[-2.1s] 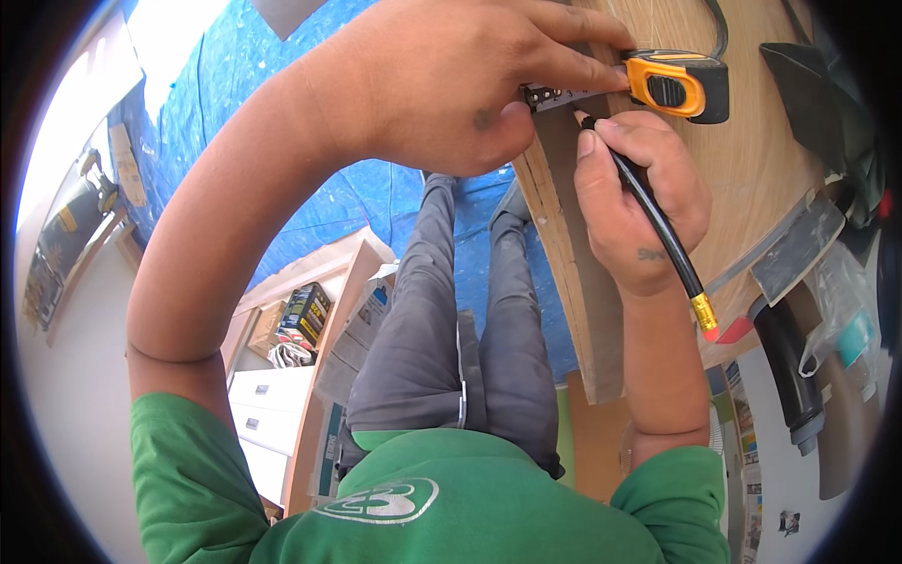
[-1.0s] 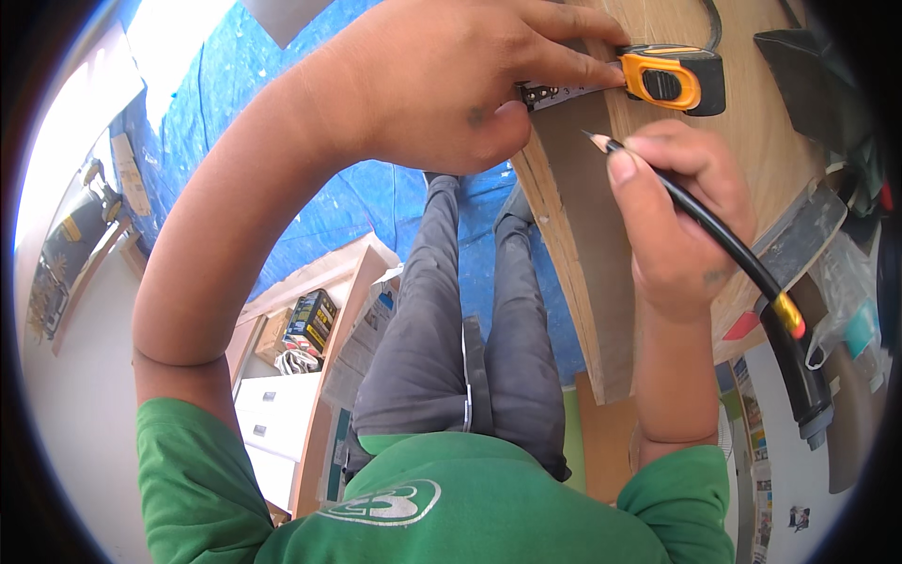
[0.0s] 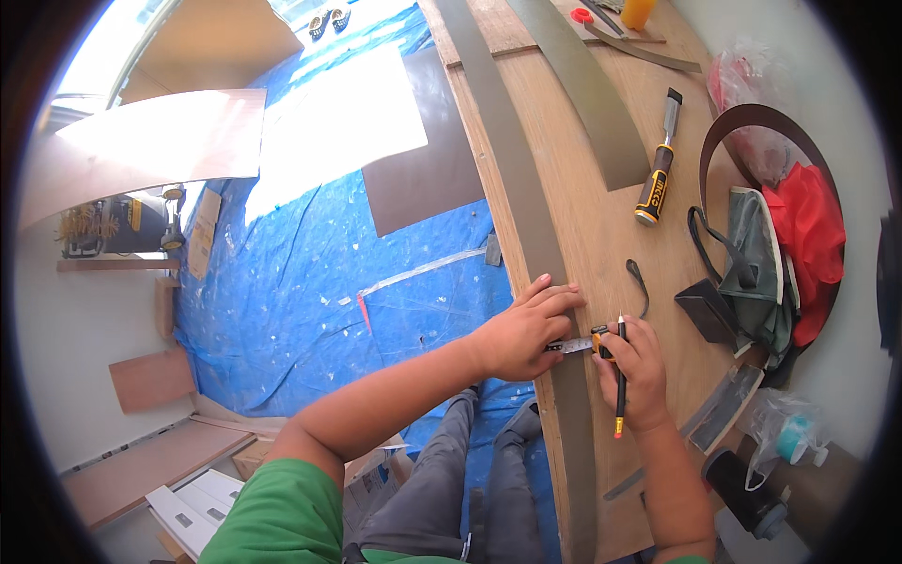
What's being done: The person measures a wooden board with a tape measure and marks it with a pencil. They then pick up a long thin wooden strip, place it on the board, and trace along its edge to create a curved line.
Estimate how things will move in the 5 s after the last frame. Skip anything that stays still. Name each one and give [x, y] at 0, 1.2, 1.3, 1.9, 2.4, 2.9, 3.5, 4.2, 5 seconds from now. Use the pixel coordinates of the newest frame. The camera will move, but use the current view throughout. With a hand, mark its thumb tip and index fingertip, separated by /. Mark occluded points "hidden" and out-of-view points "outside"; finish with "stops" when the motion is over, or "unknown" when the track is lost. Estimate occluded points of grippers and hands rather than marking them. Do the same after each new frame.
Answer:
yellow and black tape measure: [602, 340] [612, 139] [596, 81] outside outside stops
black pencil with red eraser: [622, 378] [659, 173] [638, 106] outside outside outside outside outside outside
left hand: [554, 359]/[564, 343] [432, 187]/[425, 190] [429, 129]/[420, 134] [403, 3]/[401, 8] outside outside outside outside outside
right hand: [602, 360]/[607, 338] [617, 160]/[616, 116] [600, 98]/[596, 59] outside outside outside outside outside outside

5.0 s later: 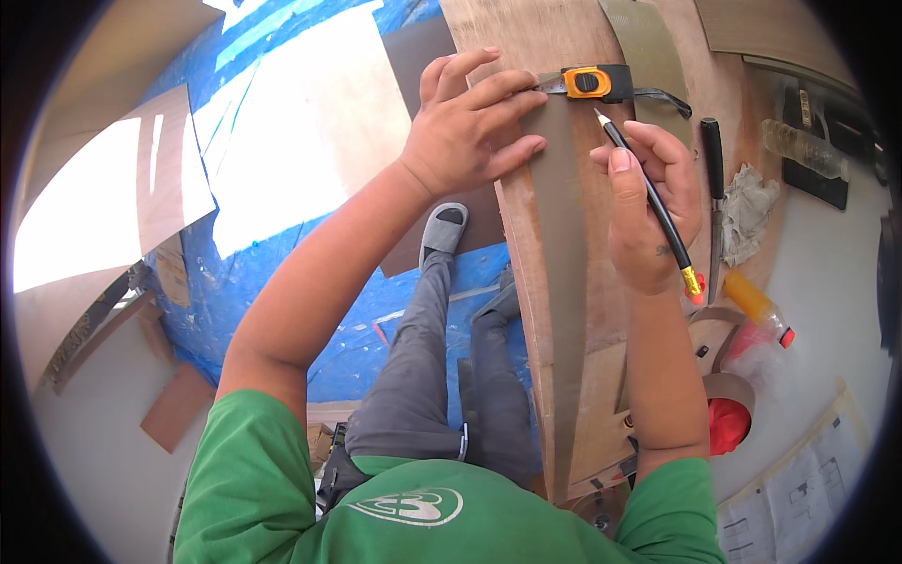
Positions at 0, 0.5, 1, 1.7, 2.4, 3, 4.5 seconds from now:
yellow and black tape measure: [595, 83] [595, 87] [575, 86] [605, 84] [603, 81] stops
black pencil with red eraser: [653, 199] [601, 170] [646, 193] [638, 113] [635, 110] [638, 113] [624, 111]
left hand: [532, 142]/[538, 103] [527, 145]/[536, 107] [529, 148]/[536, 106] [520, 126]/[541, 110] [505, 123]/[523, 107] [513, 127]/[524, 110] [493, 138]/[539, 114]
right hand: [614, 152]/[626, 123] [561, 135]/[576, 124] [592, 156]/[617, 136] [591, 85]/[614, 59] [589, 82]/[609, 51] [588, 85]/[610, 50] [583, 81]/[598, 48]

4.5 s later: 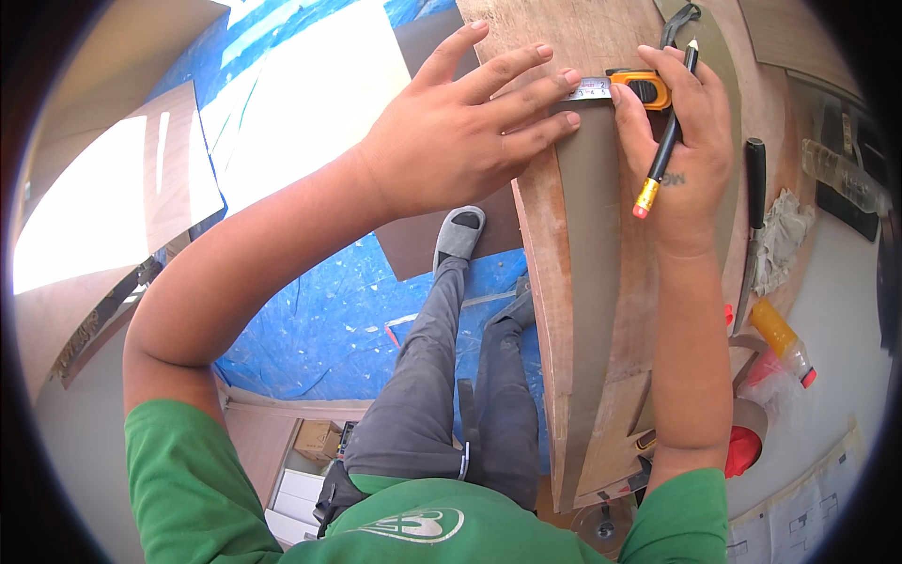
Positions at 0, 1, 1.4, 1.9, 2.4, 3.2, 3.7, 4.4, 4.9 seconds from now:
yellow and black tape measure: [641, 90] [627, 93] [656, 87] [651, 93] [641, 96] [665, 95] [665, 96] [672, 98] [677, 101]
black pencil with red eraser: [671, 130] [667, 139] [701, 125] [691, 132] [688, 128] [718, 122] [697, 130] [750, 153] [657, 192]
left hand: [515, 150]/[570, 125] [521, 172]/[573, 136] [539, 175]/[564, 132] [538, 178]/[562, 137] [539, 175]/[562, 133] [539, 176]/[562, 133] [526, 174]/[569, 134] stops
right hand: [624, 89]/[644, 51] [605, 98]/[643, 52] [636, 89]/[655, 57] [631, 99]/[648, 64] [630, 95]/[649, 70] [666, 91]/[664, 78] [651, 88]/[660, 84] [697, 87]/[722, 69] [607, 157]/[617, 124]

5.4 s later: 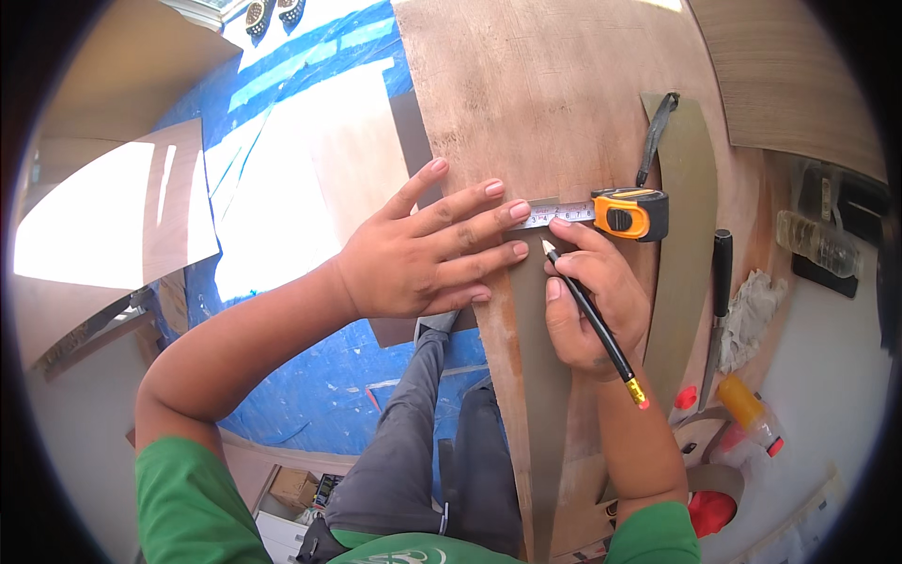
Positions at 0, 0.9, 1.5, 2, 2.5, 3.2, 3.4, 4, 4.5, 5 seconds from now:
right hand: [551, 285]/[561, 264] [556, 286]/[569, 268] [553, 285]/[569, 264] [553, 280]/[571, 260] [560, 267]/[574, 252] [550, 269]/[566, 254] stops

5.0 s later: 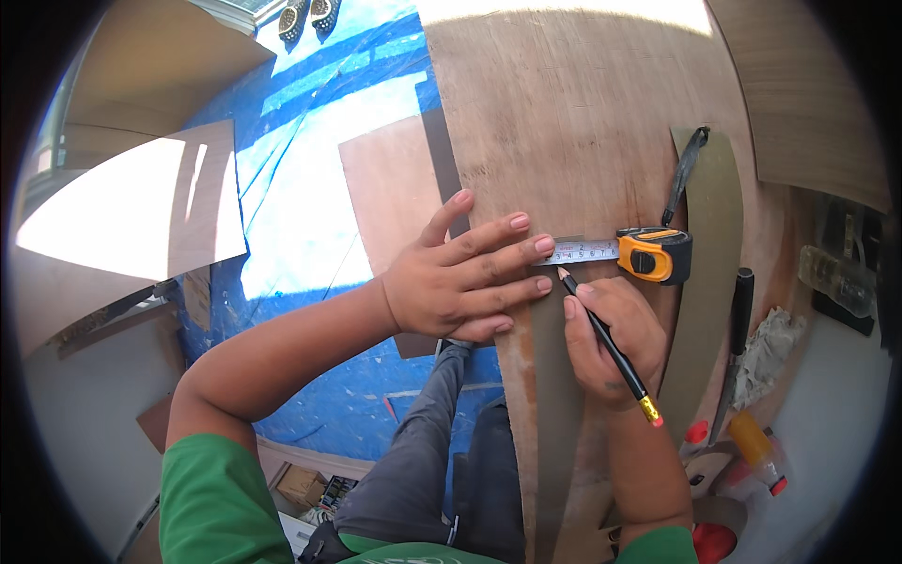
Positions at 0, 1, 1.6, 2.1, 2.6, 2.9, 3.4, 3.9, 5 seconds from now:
yellow and black tape measure: [654, 255] [654, 255] [654, 253] [654, 254] [654, 253] [650, 245] [655, 249] [724, 523] outside
black pencil with red eraser: [610, 344] [611, 345] [612, 345] [610, 344] [625, 344] [680, 398] [677, 289] [713, 563] outside
left hand: [504, 317]/[539, 282] [505, 317]/[541, 283] [505, 320]/[538, 282] [504, 319]/[537, 282] [506, 317]/[540, 282] [506, 309]/[544, 277] [512, 298]/[550, 273] [499, 278]/[541, 259] [401, 460]/[404, 434]
right hand: [570, 300]/[583, 290] [571, 299]/[585, 289] [573, 301]/[584, 290] [575, 299]/[586, 292] [585, 306]/[601, 294] [638, 338]/[665, 312] [643, 272]/[661, 247] [709, 546]/[747, 517] outside/[572, 563]

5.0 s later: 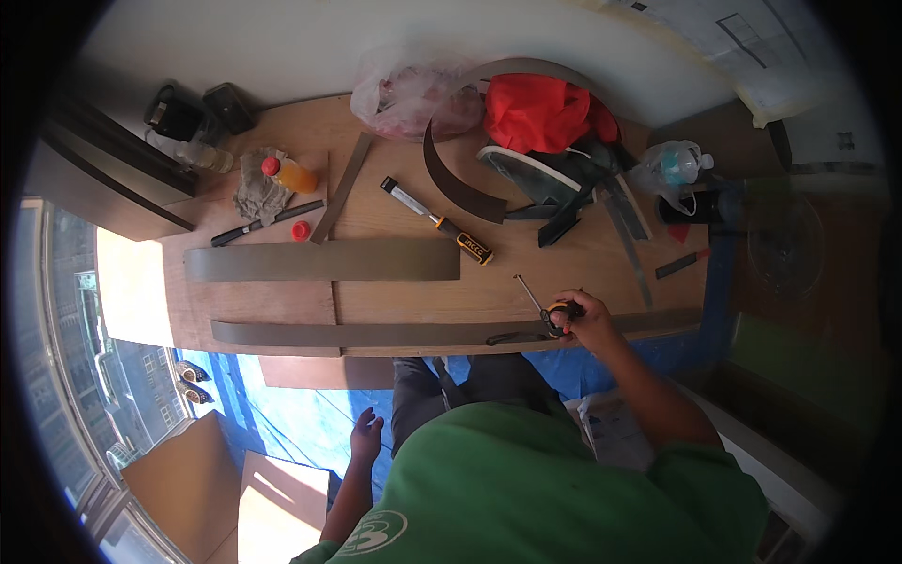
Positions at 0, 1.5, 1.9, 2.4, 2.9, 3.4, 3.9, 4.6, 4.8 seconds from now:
black pencil with red eraser: [569, 313] [490, 302] [353, 469] hidden hidden hidden hidden hidden hidden
left hand: [380, 419]/[370, 408] [413, 466]/[427, 470] [503, 476]/[509, 464] [499, 504]/[497, 494] [480, 535]/[475, 529] [470, 562]/[469, 558] outside outside outside
right hand: [553, 315]/[553, 301] [477, 299]/[481, 298] [359, 473]/[355, 467] [363, 437]/[357, 430] [328, 561]/[323, 558] [352, 554]/[350, 553] outside [391, 563]/[394, 562] outside

